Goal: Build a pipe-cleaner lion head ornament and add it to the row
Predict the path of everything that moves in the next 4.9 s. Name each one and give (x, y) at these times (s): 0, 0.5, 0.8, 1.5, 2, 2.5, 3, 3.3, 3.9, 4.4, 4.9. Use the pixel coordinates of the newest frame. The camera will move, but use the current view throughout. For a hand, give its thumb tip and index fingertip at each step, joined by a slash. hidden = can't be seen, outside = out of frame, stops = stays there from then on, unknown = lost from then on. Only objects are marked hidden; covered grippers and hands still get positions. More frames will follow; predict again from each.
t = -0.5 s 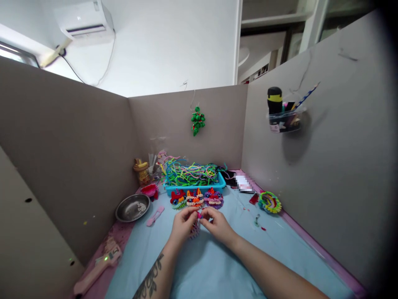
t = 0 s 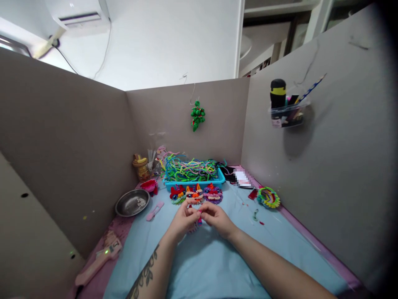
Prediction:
small hot-pink pipe-cleaner piece: (200, 216) (203, 206) (201, 206) (201, 209) (201, 210) (201, 211) (202, 211) (202, 212) (202, 210) (204, 208) (196, 201)
left hand: (201, 212)/(197, 204) (200, 210)/(200, 208) (200, 211)/(199, 211) (201, 212)/(201, 210) (199, 211)/(201, 210) (198, 211)/(201, 212) (199, 213)/(202, 215) (199, 213)/(202, 215) (198, 212)/(201, 212) (201, 215)/(201, 211) (195, 206)/(192, 204)
right hand: (200, 214)/(198, 212) (206, 204)/(208, 206) (205, 206)/(207, 207) (202, 209)/(203, 210) (202, 212)/(207, 216) (202, 213)/(206, 217) (203, 212)/(203, 214) (203, 212)/(203, 214) (202, 211)/(203, 211) (208, 202)/(209, 207) (216, 196)/(213, 197)

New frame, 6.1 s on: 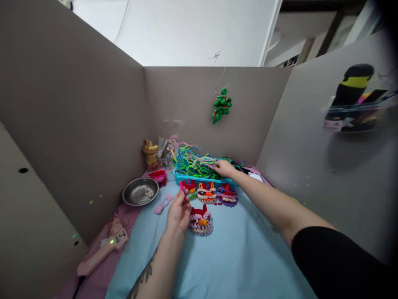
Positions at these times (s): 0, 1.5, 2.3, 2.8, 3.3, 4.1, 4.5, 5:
small hot-pink pipe-cleaner piece: (182, 188) (182, 187) (187, 189) (213, 204) (208, 201) (203, 195) (184, 189) (179, 190)
long blue pipe cleaner: hidden (195, 120) (214, 203) (220, 213) (214, 209) (239, 159) hidden hidden
left hand: (183, 193)/(183, 191) (188, 192)/(183, 192) (190, 192)/(189, 189) (215, 207)/(215, 204) (209, 204)/(210, 200) (204, 198)/(202, 195) (189, 192)/(185, 193) (183, 192)/(180, 194)
right hand: (215, 168)/(215, 170) (205, 120)/(203, 125) (233, 208)/(229, 210) (221, 225)/(214, 200) (222, 214)/(219, 216) (239, 167)/(236, 166) (196, 173)/(191, 173) (192, 176)/(192, 174)

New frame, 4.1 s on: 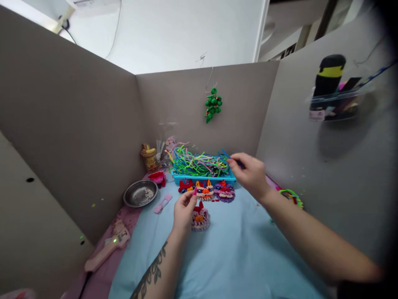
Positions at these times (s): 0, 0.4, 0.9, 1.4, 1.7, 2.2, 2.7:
small hot-pink pipe-cleaner piece: (195, 192) (178, 188) (174, 190) stops
left hand: (196, 195)/(195, 192) (183, 191)/(180, 192) (178, 190)/(176, 193) stops
right hand: (226, 163)/(224, 162) (193, 172)/(187, 172) (189, 175)/(189, 174) (190, 163)/(191, 163) (198, 155)/(198, 156) (198, 156)/(196, 156) (186, 178)/(186, 177)

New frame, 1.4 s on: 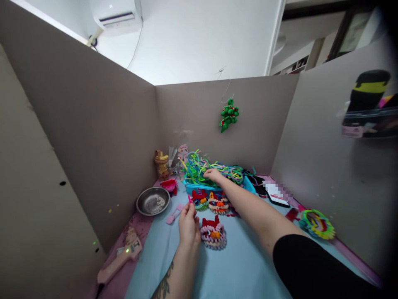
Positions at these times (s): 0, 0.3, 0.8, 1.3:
right hand: (204, 172)/(205, 172) (213, 164)/(213, 165) (213, 165)/(212, 165) (200, 187)/(200, 186)

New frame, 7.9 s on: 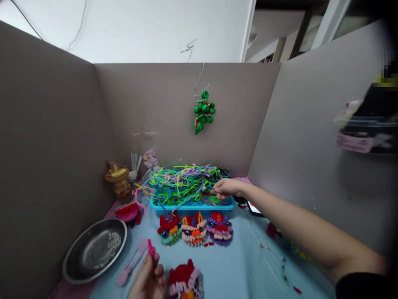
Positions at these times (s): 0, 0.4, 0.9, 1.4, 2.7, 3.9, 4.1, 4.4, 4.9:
small hot-pink pipe-cleaner piece: (150, 248) (169, 264) (190, 289) (194, 284) (192, 275) (205, 285) (205, 286) (210, 294) outside
short blue pipe cleaner: (210, 190) (206, 238) outside (194, 294) (200, 288) (203, 297) (203, 298) outside outside
left hand: (155, 255)/(153, 257) (173, 277)/(172, 261) outside/(191, 281) (195, 295)/(193, 277) (195, 290)/(193, 270) (203, 298)/(203, 289) (203, 297)/(202, 290) outside outside
right hand: (213, 193)/(214, 195) (214, 246)/(216, 248) outside outside (206, 293)/(206, 295) (206, 298)/outside outside outside/(206, 286) outside

